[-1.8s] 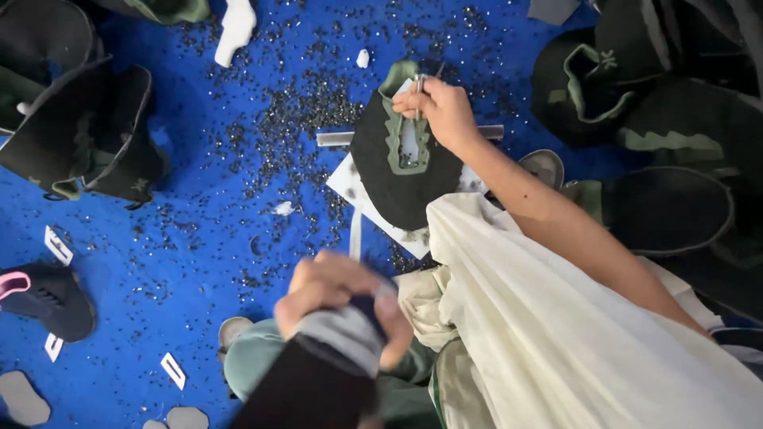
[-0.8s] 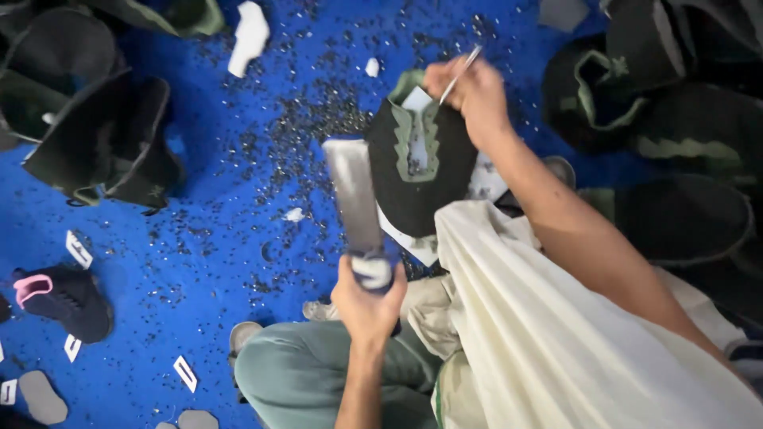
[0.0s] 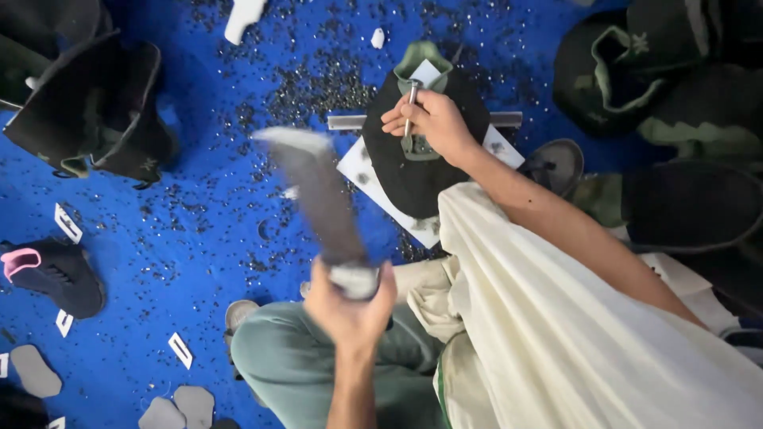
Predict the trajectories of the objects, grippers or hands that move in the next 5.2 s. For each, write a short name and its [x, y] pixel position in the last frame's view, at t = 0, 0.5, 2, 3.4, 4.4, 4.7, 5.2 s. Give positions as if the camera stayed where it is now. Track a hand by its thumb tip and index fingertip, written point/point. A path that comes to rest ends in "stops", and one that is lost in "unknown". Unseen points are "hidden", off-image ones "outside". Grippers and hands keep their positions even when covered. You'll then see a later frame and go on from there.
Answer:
flat metal bar with wrapped handle: [328, 220] [351, 203] [382, 179] hidden [370, 294] [370, 294] [382, 244]
metal hole punch: [410, 108] [417, 108] [409, 95] [536, 146] hidden hidden [438, 113]
black shoe upper with green trim: [608, 74] [608, 74] [608, 74] [435, 157] [422, 138] [418, 141] [425, 141]
left hand: [386, 267]/[351, 258] [394, 250]/[368, 248] [400, 229]/[368, 218] [386, 176]/[371, 147] [389, 191]/[415, 168] [408, 226]/[423, 184] [381, 302]/[349, 253]
right hand: [403, 115]/[396, 120] [408, 107]/[399, 112] [405, 96]/[399, 100] [515, 164]/[505, 142] [481, 136]/[457, 111] [461, 185]/[443, 156] [428, 124]/[425, 124]

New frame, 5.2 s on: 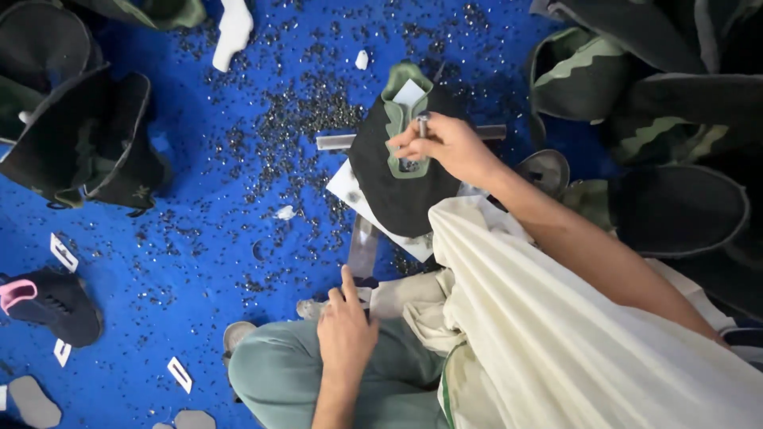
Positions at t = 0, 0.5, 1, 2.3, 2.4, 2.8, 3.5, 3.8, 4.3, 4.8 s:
flat metal bar with wrapped handle: [360, 268] [321, 266] [364, 219] [349, 203] [264, 269] [374, 198] [362, 203] [244, 284] [366, 222] [371, 214]
metal hole punch: [422, 129] [413, 147] [431, 132] [427, 88] [423, 94] [430, 83] [452, 63] [393, 138] stops
left hand: [375, 318]/[341, 269] [382, 341]/[328, 286] [404, 276]/[378, 262] [396, 257]/[368, 250] [386, 284]/[352, 280] [405, 245]/[381, 236] [400, 253]/[374, 243] [355, 314]/[318, 302] [397, 266]/[372, 260] [396, 253]/[372, 245]
right hand: [413, 140]/[410, 140] [413, 159]/[409, 160] [423, 136]/[414, 138] [417, 92]/[413, 99] [417, 92]/[409, 97] [424, 79]/[415, 89] [440, 63]/[434, 74] [385, 142]/[383, 145] [392, 148]/[391, 149] [392, 146]/[381, 142]

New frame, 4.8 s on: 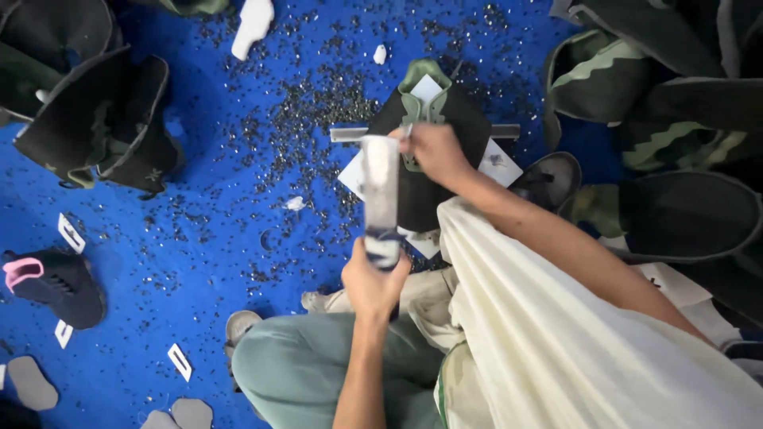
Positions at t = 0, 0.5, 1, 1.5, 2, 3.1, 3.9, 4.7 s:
flat metal bar with wrapped handle: [381, 209] [389, 189] [391, 167] [325, 337] [355, 271] [372, 281] [372, 281] [363, 257]
metal hole punch: [408, 136] [409, 119] [411, 102] [413, 83] [497, 153] [537, 123] hidden [438, 133]
black shoe upper with green trim: [594, 76] [594, 76] [594, 76] [594, 76] [594, 76] [452, 173] [425, 148] [424, 151]
left hand: [405, 249]/[380, 240] [403, 240]/[383, 233] [400, 227]/[379, 222] [409, 226]/[375, 216] [369, 308]/[328, 294] [421, 174]/[368, 98] [400, 202]/[417, 180] [369, 296]/[337, 266]
right hand: [402, 139]/[392, 136] [397, 132]/[390, 127] [406, 118]/[395, 107] [403, 93]/[400, 89] [487, 164]/[479, 160] [496, 143]/[476, 127] [464, 204]/[449, 164] [429, 136]/[428, 139]

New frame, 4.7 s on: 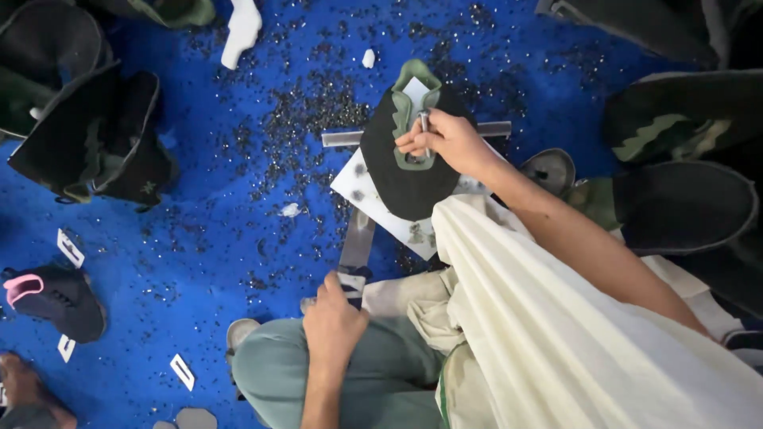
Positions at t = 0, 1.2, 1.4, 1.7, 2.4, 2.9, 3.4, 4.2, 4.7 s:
flat metal bar with wrapped handle: [353, 262] [244, 373] [314, 378] [370, 223] [279, 249] [363, 212] [386, 188] [373, 211] [372, 214]
metal hole punch: [424, 133] [426, 121] [415, 137] [429, 104] [424, 87] [427, 82] [428, 81] [403, 126] [387, 153]
left hand: [365, 302]/[331, 273] [382, 317]/[325, 304] [393, 294]/[362, 285] [404, 269]/[379, 259] [395, 278]/[358, 279] [400, 261]/[372, 254] [407, 241]/[381, 223] [389, 257]/[369, 256] [393, 251]/[368, 239]
right hand: [416, 137]/[415, 139] [419, 120]/[415, 129] [420, 139]/[407, 144] [428, 94]/[421, 109] [417, 78]/[411, 89] [431, 58]/[418, 72] [416, 97]/[404, 86] [385, 162]/[371, 158] [385, 145]/[375, 139]

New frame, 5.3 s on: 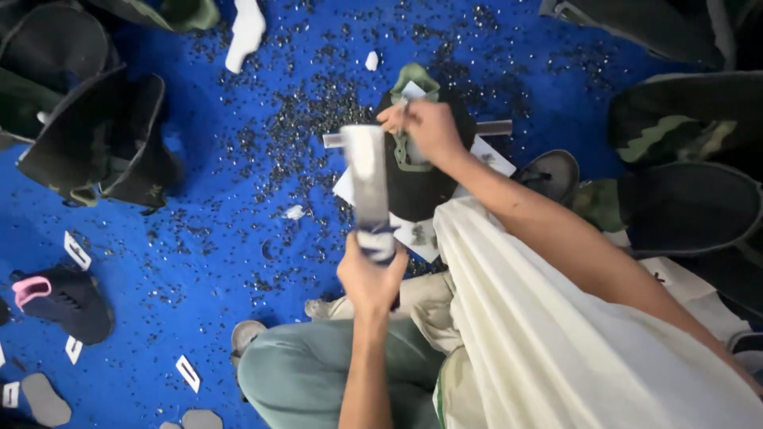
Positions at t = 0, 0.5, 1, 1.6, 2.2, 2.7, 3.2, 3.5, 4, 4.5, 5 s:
flat metal bar with wrapped handle: [370, 200] [376, 194] [383, 150] [368, 277] [368, 277] [368, 277] [368, 277] [368, 277] [369, 257] [366, 288] [326, 362]
metal hole punch: [402, 117] [403, 99] [430, 89] [460, 78] [474, 106] [492, 140] [471, 136] [461, 134] [445, 131] [424, 131] [421, 157]
black shoe upper with green trim: [420, 150] [420, 150] [420, 150] [404, 128] [643, 15] [612, 31] stops
black shoe upper with green trim: [685, 119] [685, 119] [685, 119] [685, 119] [685, 119] [415, 181] [413, 74] [412, 153] stops
left hand: [398, 239]/[372, 229] [400, 234]/[381, 222] [401, 203]/[375, 187] [348, 139]/[332, 134] [231, 66]/outside [381, 188]/[367, 160] [368, 123]/[371, 91] [392, 211]/[410, 176] [388, 272]/[369, 241] [383, 326]/[352, 297] [400, 298]/[364, 283]
right hand: [392, 121]/[385, 116] [393, 112]/[383, 102] [391, 102]/[388, 91] [455, 77]/[450, 68] [634, 21]/[629, 48] [475, 172]/[479, 109] [441, 82]/[422, 58] [458, 185]/[439, 157] [435, 134]/[430, 128] [419, 139]/[417, 141] [414, 160]/[402, 150]

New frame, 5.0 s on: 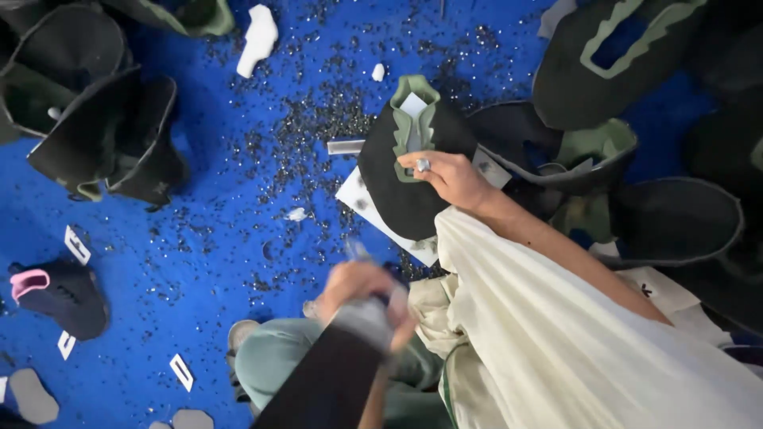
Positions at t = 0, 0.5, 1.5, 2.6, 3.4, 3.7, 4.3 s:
flat metal bar with wrapped handle: [328, 375] [325, 260] [395, 212] [330, 238] [323, 236] [345, 386] [300, 392]
metal hole punch: [422, 166] [422, 133] [419, 140] [426, 91] [400, 119] [394, 145] [398, 129]
left hand: [399, 308]/[364, 292] [394, 306]/[347, 291] [416, 246]/[388, 229] [392, 288]/[356, 278] [381, 282]/[355, 282] [360, 380]/[335, 363] [391, 323]/[331, 309]
right hand: [415, 168]/[403, 157] [417, 128]/[413, 137] [423, 139]/[408, 132] [425, 78]/[416, 92] [396, 116]/[392, 118] [390, 148]/[387, 155] [392, 129]/[387, 132]

